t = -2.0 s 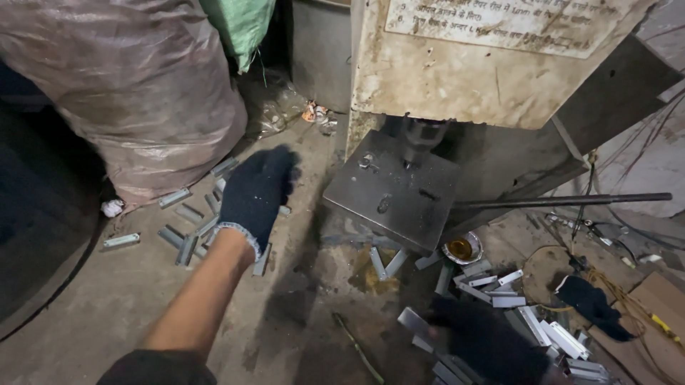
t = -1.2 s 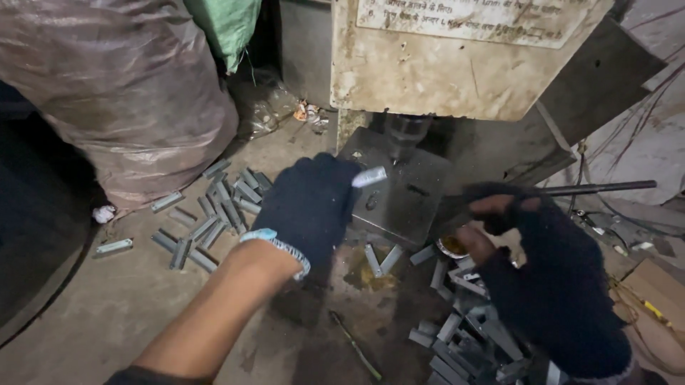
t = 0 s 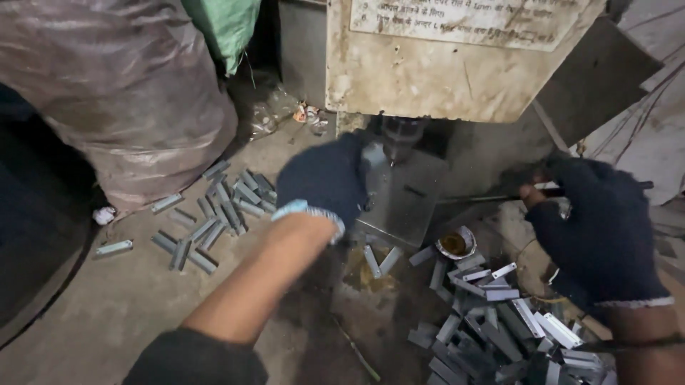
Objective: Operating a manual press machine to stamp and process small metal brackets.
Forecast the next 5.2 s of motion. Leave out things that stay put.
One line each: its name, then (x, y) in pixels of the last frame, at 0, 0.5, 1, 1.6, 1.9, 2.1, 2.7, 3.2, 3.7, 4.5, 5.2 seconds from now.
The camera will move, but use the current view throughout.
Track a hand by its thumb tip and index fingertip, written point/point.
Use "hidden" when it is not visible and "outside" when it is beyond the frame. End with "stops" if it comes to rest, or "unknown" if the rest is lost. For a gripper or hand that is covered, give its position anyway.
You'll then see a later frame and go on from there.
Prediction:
small metal bracket: (374, 158) (379, 173) (372, 165) (372, 159) (373, 156) (371, 155) (370, 156) (368, 157) stops
long dark metal press lever: (548, 192) (539, 199) (517, 217) (489, 226) (483, 229) (480, 229) (480, 231) (478, 233) (479, 234) (542, 192) (539, 194)
left hand: (357, 166)/(359, 149) (364, 189)/(366, 171) (358, 168)/(366, 145) (363, 164)/(363, 134) (367, 163)/(362, 131) (366, 162)/(354, 131) (362, 160)/(359, 130) (359, 159)/(351, 129) (364, 159)/(353, 132) (363, 167)/(370, 140) (370, 177)/(370, 142)
right hand: (521, 197)/(540, 186) (513, 223)/(526, 201) (482, 240)/(506, 215) (470, 253)/(493, 228) (462, 257)/(481, 226) (460, 258)/(479, 227) (459, 259)/(478, 233) (461, 262)/(476, 236) (461, 263)/(475, 237) (523, 216)/(539, 200) (513, 215)/(535, 196)

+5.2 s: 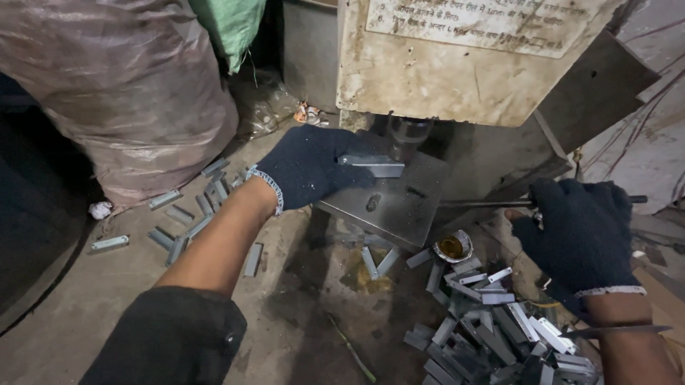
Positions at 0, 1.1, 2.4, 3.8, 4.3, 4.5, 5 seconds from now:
small metal bracket: (374, 166) (377, 178) (384, 179) (371, 152) (376, 169) (366, 173) (331, 141)
long dark metal press lever: (541, 202) (540, 207) (514, 227) (538, 180) (543, 199) (548, 203) (566, 198)
left hand: (376, 181)/(376, 146) (373, 166)/(362, 154) (362, 188)/(368, 173) (356, 151)/(358, 133) (369, 176)/(358, 159) (360, 173)/(346, 157) (331, 157)/(324, 136)
right hand: (515, 222)/(536, 204) (515, 228)/(534, 212) (493, 238)/(499, 229) (513, 201)/(512, 194) (504, 213)/(512, 203) (505, 215)/(512, 206) (508, 211)/(519, 203)

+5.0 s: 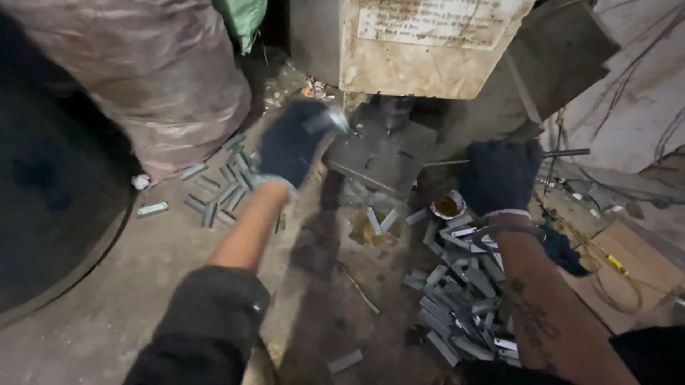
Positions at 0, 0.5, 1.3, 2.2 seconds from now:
small metal bracket: (326, 121) (372, 140) (371, 132) (369, 130)
long dark metal press lever: (505, 158) (502, 158) (469, 182) (509, 152)
left hand: (327, 133)/(322, 117) (375, 145)/(358, 136) (361, 130)/(362, 115) (359, 135)/(368, 116)
right hand: (464, 170)/(472, 163) (464, 170)/(466, 163) (440, 197)/(451, 176) (457, 168)/(465, 159)

